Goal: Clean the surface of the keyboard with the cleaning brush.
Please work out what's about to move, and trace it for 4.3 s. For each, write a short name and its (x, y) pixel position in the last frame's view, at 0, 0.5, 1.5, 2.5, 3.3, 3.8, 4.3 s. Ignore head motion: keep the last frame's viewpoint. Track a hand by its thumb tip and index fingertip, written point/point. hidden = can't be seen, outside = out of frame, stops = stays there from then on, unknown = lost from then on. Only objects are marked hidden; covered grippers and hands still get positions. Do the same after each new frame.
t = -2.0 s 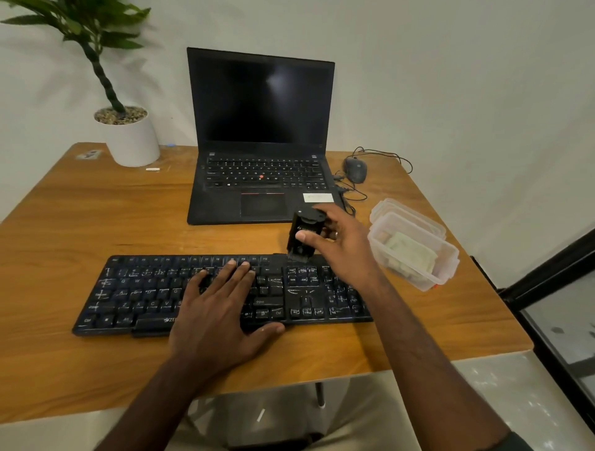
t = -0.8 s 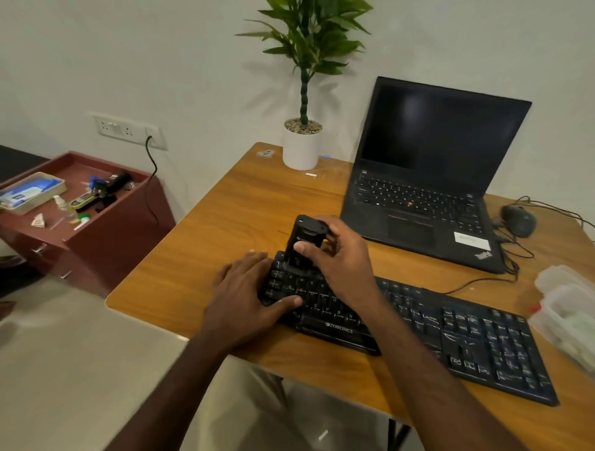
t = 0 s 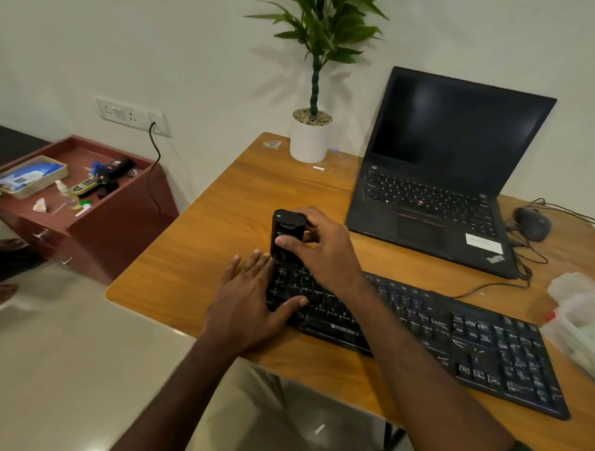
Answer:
black cleaning brush: (287, 236) (312, 236) (374, 261) (367, 256) (445, 288) (434, 285) (381, 264)
left hand: (304, 294)/(273, 252) (306, 296)/(277, 253) (305, 295)/(285, 253) (305, 295)/(285, 255) (304, 297)/(285, 257) (389, 360)/(363, 302) (391, 357)/(364, 300)
right hand: (279, 237)/(285, 219) (305, 235)/(311, 217) (367, 266)/(369, 245) (359, 259)/(363, 238) (442, 292)/(443, 265) (426, 288)/(430, 263) (375, 262)/(380, 240)

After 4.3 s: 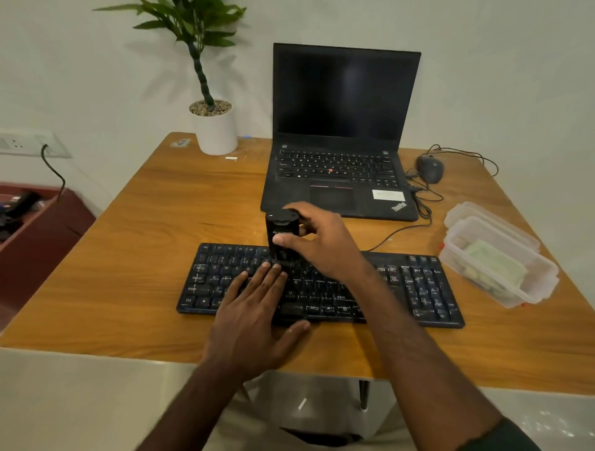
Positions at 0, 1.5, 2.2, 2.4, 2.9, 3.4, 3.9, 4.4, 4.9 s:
black cleaning brush: (283, 236) (388, 245) (409, 245) (390, 239) (443, 236) (457, 250) (441, 249) (399, 242) (453, 237)
left hand: (307, 318)/(281, 274) (354, 323)/(329, 280) (352, 321)/(326, 281) (352, 321)/(326, 280) (390, 329)/(359, 288) (390, 318)/(364, 287) stops
right hand: (275, 235)/(278, 214) (381, 248)/(382, 224) (404, 247)/(402, 225) (386, 241)/(387, 219) (442, 235)/(442, 214) (453, 251)/(449, 229) (439, 251)/(436, 230) (397, 246)/(397, 224) (451, 239)/(452, 216)

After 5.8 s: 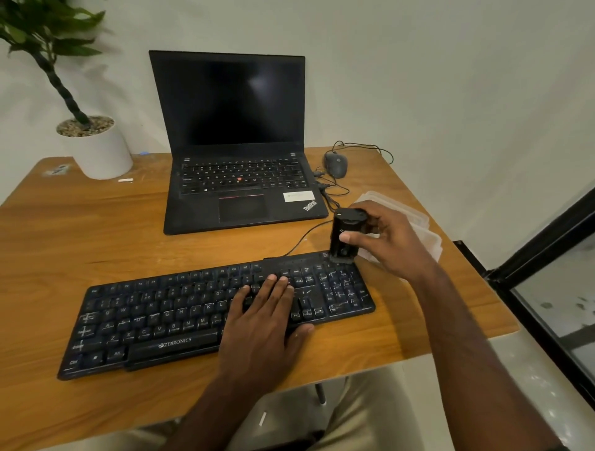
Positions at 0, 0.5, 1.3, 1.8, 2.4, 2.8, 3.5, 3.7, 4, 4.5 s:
black cleaning brush: (347, 234) (332, 240) (319, 236) (292, 243) (172, 259) (54, 289) (48, 298) (84, 291) (53, 293) (116, 280)
left hand: (307, 321)/(284, 291) (308, 322)/(284, 292) (308, 320)/(285, 293) (306, 320)/(283, 295) (140, 350)/(94, 299) (115, 354)/(74, 304) (115, 361)/(52, 308) (116, 360)/(68, 310) (120, 356)/(77, 305) (117, 359)/(69, 303)
right hand: (343, 235)/(344, 215) (324, 240)/(326, 218) (317, 238)/(314, 215) (290, 246)/(289, 225) (163, 262)/(168, 234) (39, 294)/(47, 263) (34, 303)/(37, 271) (69, 299)/(69, 271) (37, 300)/(45, 271) (101, 289)/(104, 260)

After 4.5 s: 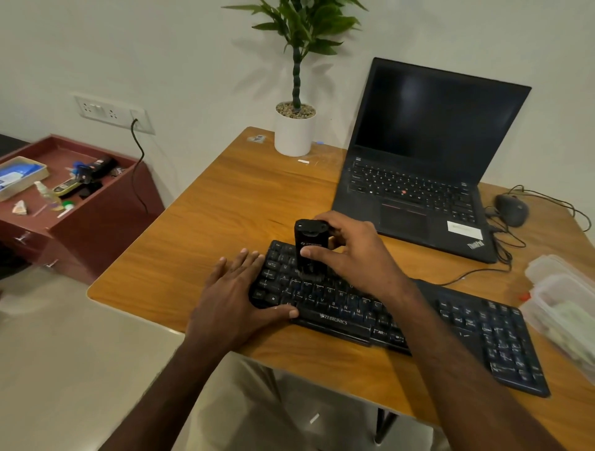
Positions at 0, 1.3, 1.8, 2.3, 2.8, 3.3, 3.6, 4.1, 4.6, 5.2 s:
black cleaning brush: (311, 246) (367, 264) (376, 268) (361, 261) (420, 269) (471, 294) (414, 276) (445, 281) (450, 288) (462, 290)
left hand: (298, 311)/(262, 248) (299, 313)/(269, 249) (300, 313)/(271, 249) (302, 314)/(270, 249) (328, 318)/(296, 257) (401, 348)/(373, 295) stops
right hand: (302, 249)/(307, 226) (359, 266)/(360, 242) (369, 270)/(370, 245) (356, 263)/(357, 240) (414, 268)/(417, 243) (464, 297)/(463, 269) (408, 278)/(410, 251) (439, 282)/(442, 259) (443, 290)/(448, 264) (451, 290)/(459, 263)

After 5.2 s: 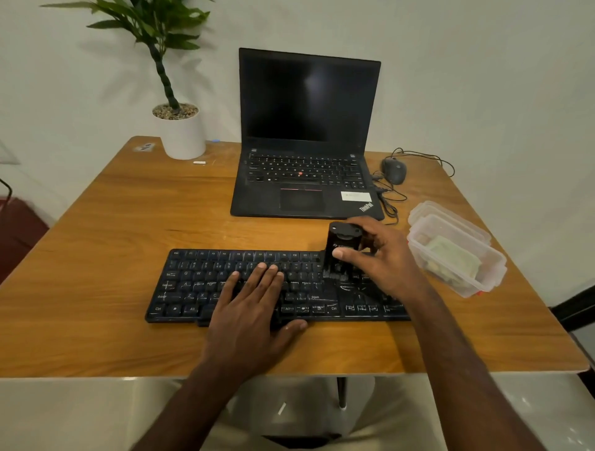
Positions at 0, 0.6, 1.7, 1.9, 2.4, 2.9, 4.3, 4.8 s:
black cleaning brush: (342, 249) (300, 250) (341, 246) (336, 254) (334, 247) (373, 240) (368, 248) (363, 244)
left hand: (305, 316)/(278, 277) (304, 316)/(276, 277) (304, 316)/(276, 277) (304, 317)/(276, 278) (304, 316)/(275, 278) (345, 321)/(308, 276) (326, 302)/(295, 270) (324, 305)/(295, 272)
right hand: (334, 252)/(336, 227) (292, 253)/(293, 229) (334, 249)/(338, 226) (329, 256)/(332, 230) (326, 247)/(332, 224) (367, 240)/(376, 215) (362, 249)/(363, 226) (358, 246)/(359, 223)

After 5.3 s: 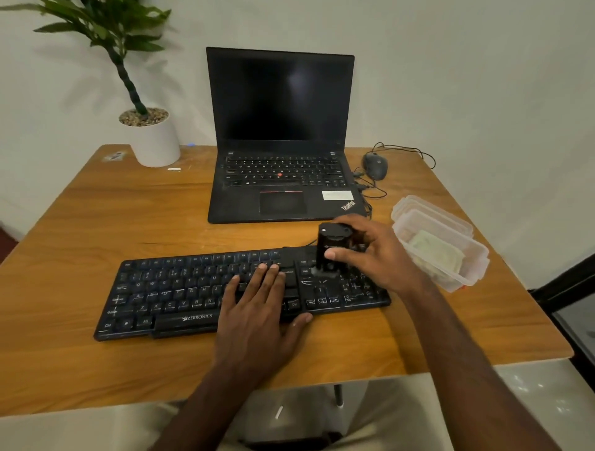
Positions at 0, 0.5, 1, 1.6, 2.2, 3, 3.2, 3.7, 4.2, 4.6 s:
black cleaning brush: (333, 248) (322, 260) (320, 260) (346, 244) (382, 226) (360, 235) (360, 244) (344, 247) (346, 245) (381, 237)
left hand: (308, 310)/(278, 278) (308, 310)/(278, 276) (308, 310)/(278, 277) (308, 310)/(278, 278) (336, 313)/(300, 276) (345, 308)/(309, 273) stops
right hand: (327, 251)/(328, 227) (318, 263)/(317, 240) (314, 260)/(312, 237) (339, 240)/(339, 223) (376, 228)/(379, 205) (357, 240)/(355, 216) (359, 247)/(354, 230) (341, 250)/(338, 228) (344, 249)/(341, 227) (378, 239)/(376, 219)

